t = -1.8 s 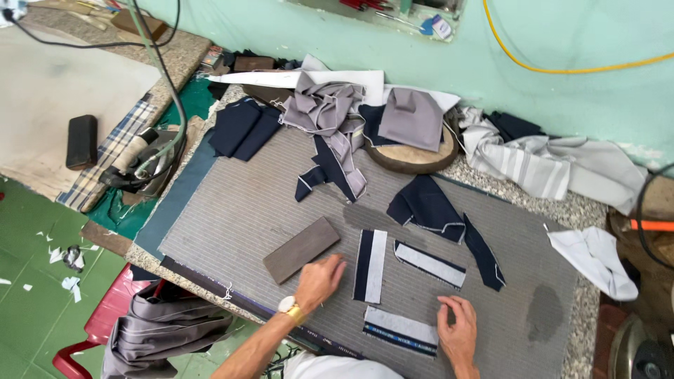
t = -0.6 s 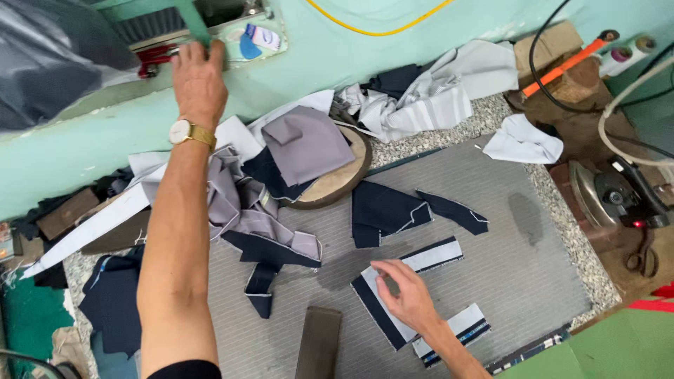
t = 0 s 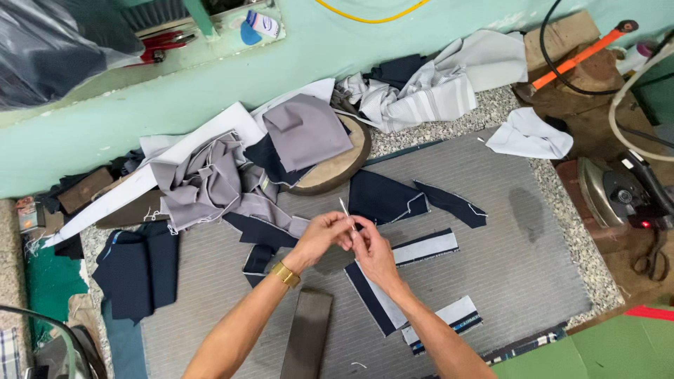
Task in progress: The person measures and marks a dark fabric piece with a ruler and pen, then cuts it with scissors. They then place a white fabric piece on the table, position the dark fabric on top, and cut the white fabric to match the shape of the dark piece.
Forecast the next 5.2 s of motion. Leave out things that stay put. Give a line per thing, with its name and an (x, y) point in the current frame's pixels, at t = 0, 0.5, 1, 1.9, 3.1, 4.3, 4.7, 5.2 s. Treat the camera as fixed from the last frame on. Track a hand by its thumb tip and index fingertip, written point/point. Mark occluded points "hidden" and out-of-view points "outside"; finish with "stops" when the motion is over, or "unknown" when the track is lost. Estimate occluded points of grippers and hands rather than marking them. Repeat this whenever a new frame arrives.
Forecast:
silver pen: (348, 215) (407, 232) (461, 265) (494, 316) (496, 296) (449, 225) (403, 248) (426, 216)
wooden ruler: hidden hidden (356, 127) (356, 127) hidden (386, 316) (364, 285) (365, 272)
round pressing pad: (319, 153) (312, 146) (278, 171) (301, 173) (301, 173) (301, 173) hidden hidden
folded mauve-gray fabric piece: (306, 131) (301, 122) (271, 140) (286, 137) (286, 137) hidden hidden hidden
left hand: (353, 220)/(354, 224) (296, 160)/(313, 177) (255, 188)/(270, 201) (343, 125)/(345, 125) unknown
right hand: (357, 235)/(353, 218) (414, 253)/(412, 237) (465, 284)/(463, 269) (497, 338)/(497, 323) (494, 324)/(486, 311) (434, 278)/(437, 244) (398, 281)/(400, 259) (415, 241)/(421, 226)

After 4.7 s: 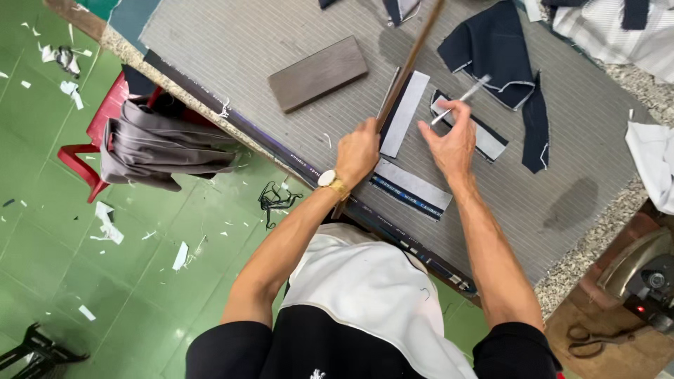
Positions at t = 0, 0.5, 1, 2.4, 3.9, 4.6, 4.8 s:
silver pen: (460, 100) (506, 106) (561, 106) (446, 98) (411, 164) (574, 200) (574, 200)
wooden ruler: (395, 95) (406, 87) (395, 105) (410, 104) (410, 103) (396, 80) (396, 80)
left hand: (376, 138)/(374, 130) (381, 138)/(385, 124) (379, 142)/(381, 109) (389, 142)/(394, 104) (392, 141)/(396, 104) (390, 123)/(373, 122) (392, 120)/(381, 116)
right hand: (420, 124)/(447, 105) (466, 120)/(491, 108) (530, 110)/(553, 106) (438, 100)/(439, 87) (408, 158)/(403, 152) (493, 182)/(500, 173) (405, 191)/(409, 175)

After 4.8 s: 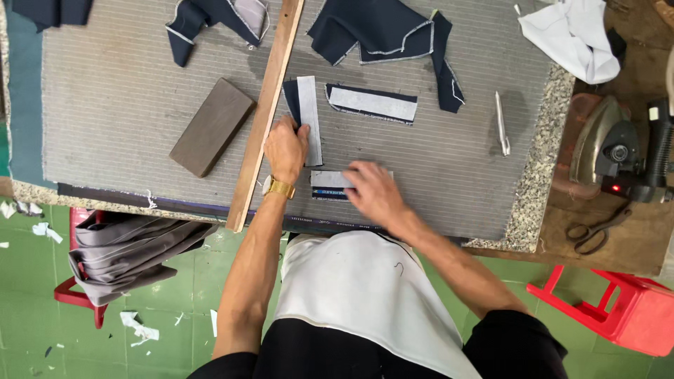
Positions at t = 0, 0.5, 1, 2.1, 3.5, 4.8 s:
large tailor's scissors: (598, 230) (598, 230) (598, 230) (632, 257) (399, 205) (388, 199)
navy strip with white interfacing: (304, 118) (290, 132) (280, 134) stops
navy and white strip with blue lettered edge: (339, 185) (339, 185) (364, 186) (351, 160) (345, 163) (344, 164)
left hand: (307, 128)/(295, 130) (281, 138)/(270, 126) (331, 196)/(328, 184) (360, 197)/(360, 174) (346, 168)/(333, 153) (347, 168)/(333, 153)
right hand: (350, 187)/(346, 172) (347, 172)/(344, 155) (479, 142)/(488, 128) (607, 261)/(640, 261) (399, 218)/(400, 202) (377, 208)/(379, 192)

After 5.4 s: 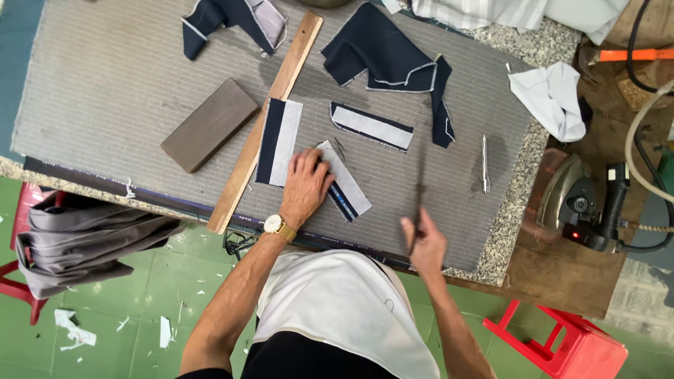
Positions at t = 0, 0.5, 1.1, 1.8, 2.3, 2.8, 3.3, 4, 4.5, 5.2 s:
large tailor's scissors: (418, 205) (500, 185) (491, 177) stops
navy strip with white interfacing: (279, 142) (279, 142) (279, 142) (270, 126) (274, 132) (382, 188) (423, 249) outside (661, 261) (661, 261)
navy and white strip with blue lettered edge: (343, 182) (345, 190) (378, 136) (286, 127) (288, 139) (384, 198) (423, 257) outside (659, 263) (659, 263)
left hand: (337, 177)/(329, 165) (336, 164)/(338, 161) (357, 125)/(361, 120) (284, 160)/(275, 155) (285, 162)/(273, 154) (377, 214)/(375, 194) (411, 267)/(429, 238) (407, 213)/(406, 201) (404, 199)/(405, 188) (356, 170)/(353, 152)
right hand: (401, 222)/(412, 206) (481, 206)/(498, 196) (480, 211)/(500, 190) (366, 195)/(365, 180) (325, 170)/(332, 144) (393, 217)/(376, 203) (429, 256)/(423, 249) outside/(663, 292) unknown

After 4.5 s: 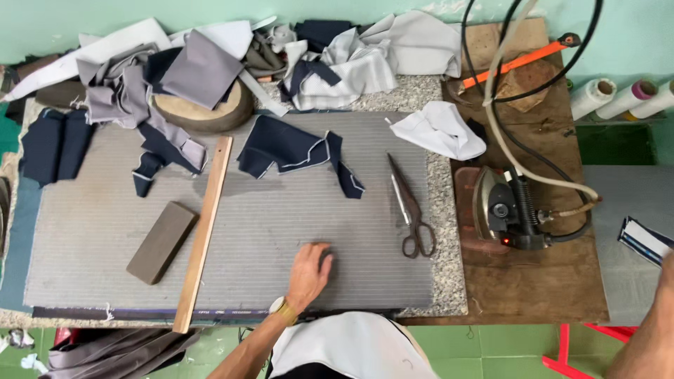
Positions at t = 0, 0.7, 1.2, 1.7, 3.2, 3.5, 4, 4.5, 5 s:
wooden ruler: (203, 234) (203, 234) (145, 218) (137, 201) stops
gray-brown rectangular block: (162, 242) (162, 242) (132, 232) (104, 201) stops
narrow navy fabric piece: (343, 166) (343, 166) (344, 170) hidden (337, 150) stops
large white fabric piece: hidden hidden hidden hidden outside (253, 130) (283, 231) (298, 237) (296, 237)
left hand: (331, 258)/(330, 248) (272, 247)/(266, 233) (178, 235)/(172, 216) (169, 129)/(156, 113) outside (109, 84)/(122, 96) (269, 275)/(272, 268) (266, 201)/(268, 188) (266, 199)/(267, 191)

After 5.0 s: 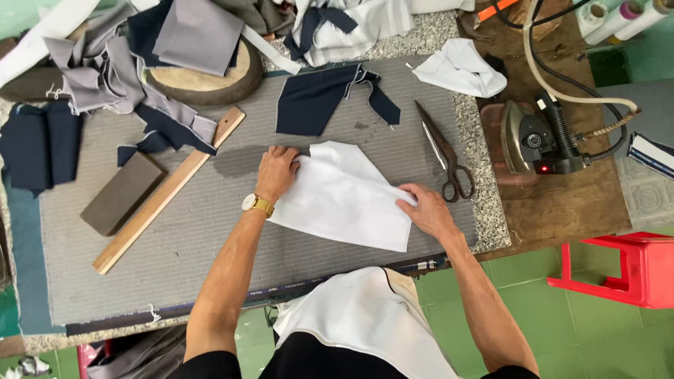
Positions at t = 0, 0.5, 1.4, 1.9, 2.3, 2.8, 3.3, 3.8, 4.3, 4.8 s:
large navy fabric piece: (314, 99) (314, 99) (314, 99) (314, 99) (350, 76) (353, 72) (360, 57) (420, 64) hidden hidden
large white fabric piece: (339, 198) (320, 151) (312, 145) (313, 155) (316, 153) (304, 148) (306, 147) (309, 159) (311, 157) (307, 152)
left hand: (297, 166)/(297, 157) (220, 108)/(226, 109) (268, 241)/(275, 241) (244, 171)/(238, 172) (251, 128)/(248, 131) (284, 137)/(288, 128) (264, 191)/(235, 182) (270, 212)/(257, 210) (255, 175)/(235, 173) (240, 148)/(228, 143)
right hand: (399, 204)/(400, 193) (376, 117)/(376, 106) (392, 218)/(383, 209) (372, 118)/(368, 114) (358, 77)/(360, 80) (360, 68)/(357, 65) (389, 38)/(384, 28) (383, 167)/(394, 162) (368, 146)/(379, 129) (358, 125)/(375, 110)

